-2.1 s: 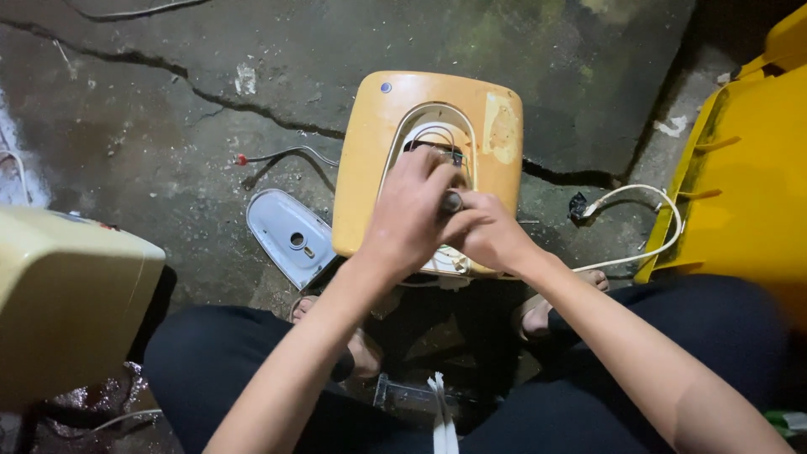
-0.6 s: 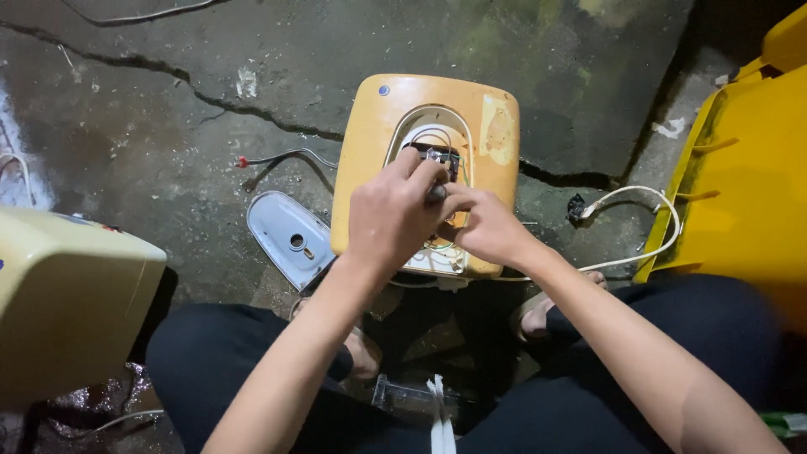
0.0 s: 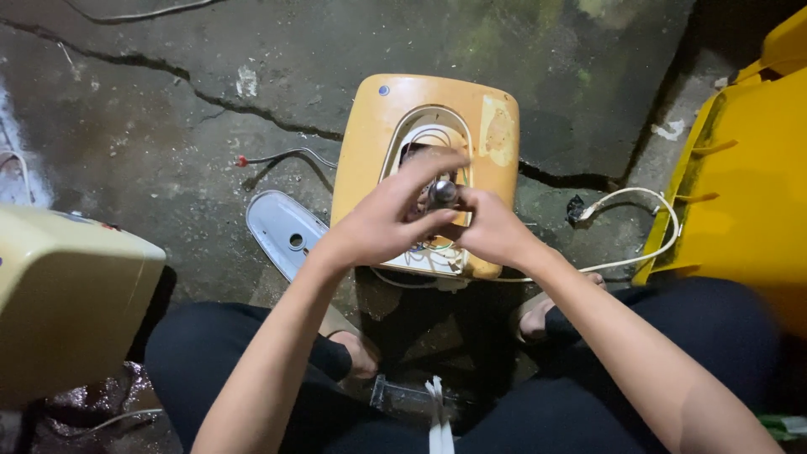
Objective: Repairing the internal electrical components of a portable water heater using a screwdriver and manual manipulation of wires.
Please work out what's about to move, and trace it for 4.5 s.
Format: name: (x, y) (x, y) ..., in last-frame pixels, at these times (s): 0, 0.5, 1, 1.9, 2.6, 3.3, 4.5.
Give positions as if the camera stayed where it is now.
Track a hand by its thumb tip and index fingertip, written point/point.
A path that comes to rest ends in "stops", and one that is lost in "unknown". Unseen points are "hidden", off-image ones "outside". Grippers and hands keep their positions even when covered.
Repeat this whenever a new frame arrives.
silver-handled screwdriver: (444, 192) (443, 202) (440, 205) (445, 215) (457, 211) (444, 221) (453, 207)
left hand: (455, 214)/(470, 158) (454, 224)/(459, 192) (470, 228)/(452, 178) (443, 188)/(437, 168) (409, 225)/(408, 216) (414, 245)/(417, 234) (407, 243)/(410, 233)
right hand: (437, 227)/(434, 217) (450, 239)/(435, 226) (446, 239)/(431, 228) (438, 241)/(434, 225) (449, 237)/(434, 219) (433, 243)/(420, 225) (440, 231)/(429, 211)

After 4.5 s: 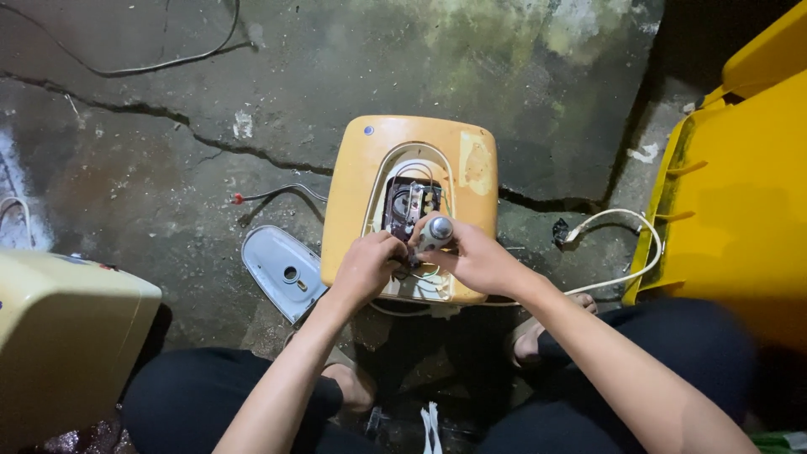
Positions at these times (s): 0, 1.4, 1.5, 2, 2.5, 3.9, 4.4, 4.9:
silver-handled screwdriver: (436, 232) (439, 233) (440, 233) (420, 245) (434, 226) (436, 225) (430, 222) (427, 233)
left hand: (398, 266)/(400, 257) (344, 228)/(343, 229) (348, 229)/(346, 230) (383, 253)/(387, 238) (415, 264)/(414, 261) (425, 270)/(424, 255) (419, 271)/(416, 258) (417, 266)/(411, 265)
right hand: (424, 255)/(414, 236) (423, 256)/(418, 238) (421, 255)/(417, 237) (404, 268)/(409, 249) (407, 255)/(423, 236) (411, 249)/(412, 210) (412, 250)/(413, 222) (411, 259)/(407, 223)

